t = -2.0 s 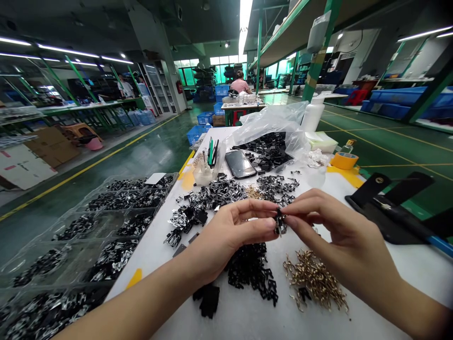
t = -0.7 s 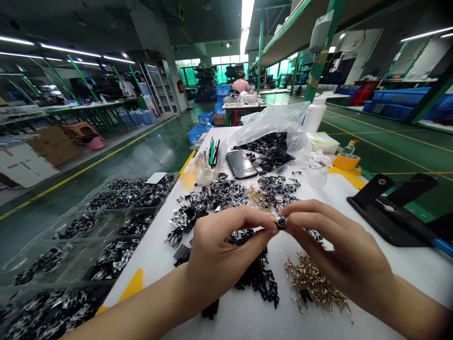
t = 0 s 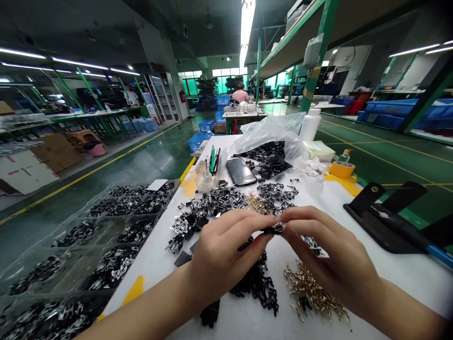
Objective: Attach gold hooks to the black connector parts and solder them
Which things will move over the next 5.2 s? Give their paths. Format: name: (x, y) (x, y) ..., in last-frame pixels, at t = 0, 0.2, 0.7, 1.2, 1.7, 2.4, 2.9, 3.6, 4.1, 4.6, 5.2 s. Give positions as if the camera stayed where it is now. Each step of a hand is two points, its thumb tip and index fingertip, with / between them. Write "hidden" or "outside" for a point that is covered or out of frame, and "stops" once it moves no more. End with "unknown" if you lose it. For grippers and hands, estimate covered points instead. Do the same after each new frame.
black connector part: (275, 229) (277, 231) (269, 227) (271, 230) (275, 236) (277, 239) (277, 241) (275, 242) (277, 242) (272, 240) (254, 220)
blue-handled soldering iron: (413, 236) (413, 236) (413, 236) (413, 236) (413, 236) (436, 280) (410, 325) (399, 317) outside (419, 239) (429, 243)
left hand: (267, 237)/(283, 229) (267, 236)/(283, 227) (267, 233)/(279, 227) (271, 227)/(272, 220) (278, 235)/(275, 228) (284, 243)/(279, 232) (283, 247)/(279, 235) (282, 249)/(279, 237) (284, 247)/(281, 235) (280, 228)/(278, 231) (258, 208)/(263, 212)
right hand: (293, 238)/(281, 237) (292, 239)/(279, 240) (365, 215)/(349, 209) outside/(393, 234) outside/(403, 252) (437, 301)/(422, 295) outside outside outside/(450, 304) (439, 242)/(395, 230) (418, 232)/(416, 231)

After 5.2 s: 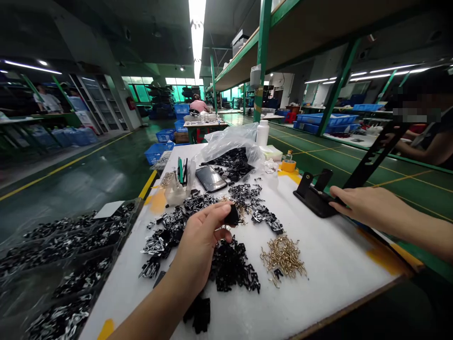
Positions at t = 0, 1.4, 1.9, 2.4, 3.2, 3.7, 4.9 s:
black connector part: (231, 216) (236, 216) (233, 213) (240, 215) (245, 217) (248, 221) (252, 222)
blue-handled soldering iron: (338, 206) (326, 201) stops
left hand: (233, 205)/(237, 208) (237, 212)/(234, 205) (239, 213)/(236, 202) (248, 219)/(245, 203) (248, 222)/(248, 210) (250, 228)/(253, 216) (259, 233)/(255, 216)
right hand: (333, 200)/(332, 200) (260, 222)/(261, 226) (260, 225)/(262, 222) (258, 223)/(257, 225) (260, 219)/(260, 223) (259, 224)/(254, 231) (256, 221)/(261, 223)

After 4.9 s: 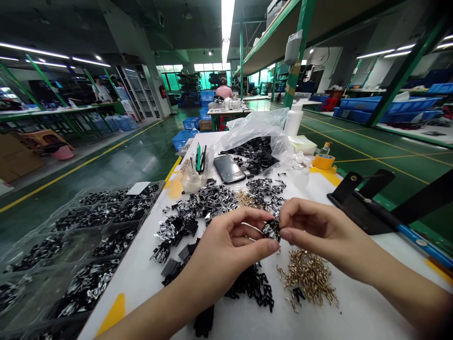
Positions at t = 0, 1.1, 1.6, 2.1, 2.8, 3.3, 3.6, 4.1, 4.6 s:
black connector part: (272, 230) (265, 223) (266, 223) (268, 221) (258, 215) (259, 214) (257, 212) (265, 219) (267, 222)
small gold hook: hidden hidden hidden hidden hidden (274, 246) (276, 235) (280, 223) (276, 220)
left hand: (280, 245)/(277, 222) (265, 229)/(268, 212) (268, 234)/(272, 213) (272, 229)/(274, 214) (258, 224)/(260, 209) (261, 219)/(261, 208) (261, 217)/(260, 205) (269, 228)/(269, 212) (271, 232)/(272, 215)
right hand: (277, 229)/(283, 233) (278, 227)/(279, 232) (282, 227)/(285, 230) (281, 223)/(281, 221) (271, 212)/(264, 212) (283, 246)/(283, 255) (278, 237)/(266, 234) (283, 222)/(282, 219) (284, 223)/(284, 224)

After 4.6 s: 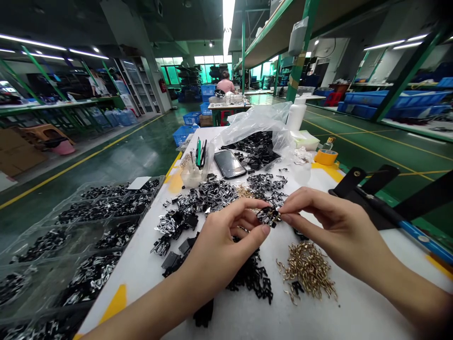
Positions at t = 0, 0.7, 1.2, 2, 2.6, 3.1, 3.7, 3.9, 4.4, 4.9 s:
black connector part: (268, 216) (266, 217) (271, 222) (274, 219) (273, 226) (271, 220) (271, 222) (274, 223) (280, 222) (268, 236)
left hand: (271, 227)/(272, 210) (270, 227)/(271, 210) (274, 235)/(275, 214) (279, 231)/(278, 210) (273, 226)/(280, 235) (276, 229)/(275, 216) (271, 232)/(273, 208) (272, 236)/(279, 209) (273, 244)/(277, 203) (263, 240)/(286, 231)
right hand: (284, 218)/(284, 218) (287, 223)/(277, 225) (279, 219)/(280, 221) (289, 219)/(292, 215) (286, 232)/(281, 229) (289, 223)/(279, 224) (292, 231)/(279, 229) (294, 233)/(283, 230) (291, 229)/(288, 227) (277, 234)/(275, 230)

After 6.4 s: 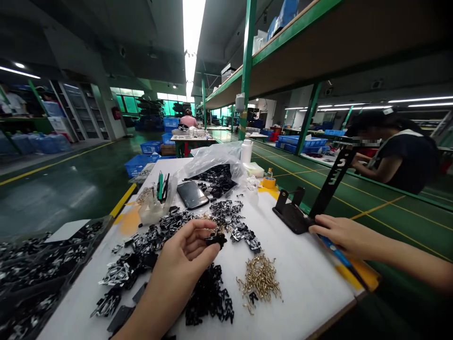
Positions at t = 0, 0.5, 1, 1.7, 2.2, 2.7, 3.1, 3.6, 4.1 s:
black connector part: (216, 240) (219, 249) (219, 255) (218, 256) (218, 252) (222, 252) (224, 251) (220, 249) (227, 254)
blue-handled soldering iron: (319, 232) (307, 242) (281, 266) (280, 265) (301, 243) (311, 232) (316, 226) (305, 222) (305, 222)
left hand: (221, 239)/(215, 229) (221, 255)/(218, 245) (220, 263)/(217, 255) (217, 263)/(209, 265) (220, 261)/(206, 261) (224, 257)/(207, 258) (226, 255)/(208, 257) (218, 258)/(215, 266) (218, 269)/(224, 275)

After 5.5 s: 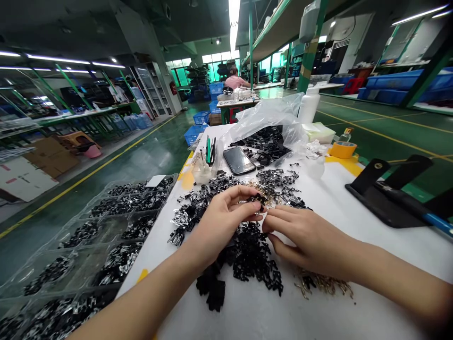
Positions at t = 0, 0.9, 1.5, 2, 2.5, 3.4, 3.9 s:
black connector part: (258, 200) (262, 204) (264, 210) (264, 213) (266, 211) (266, 215) (270, 213)
left hand: (264, 203)/(262, 196) (268, 209)/(267, 200) (274, 216)/(270, 209) (278, 218)/(274, 211) (274, 215)/(272, 210) (272, 220)/(273, 215) (275, 212)/(275, 206)
right hand: (274, 235)/(269, 241) (279, 219)/(279, 221) (274, 214)/(277, 214) (274, 211)/(280, 212) (276, 212)/(275, 214) (275, 215)/(279, 222) (278, 211)/(279, 216)

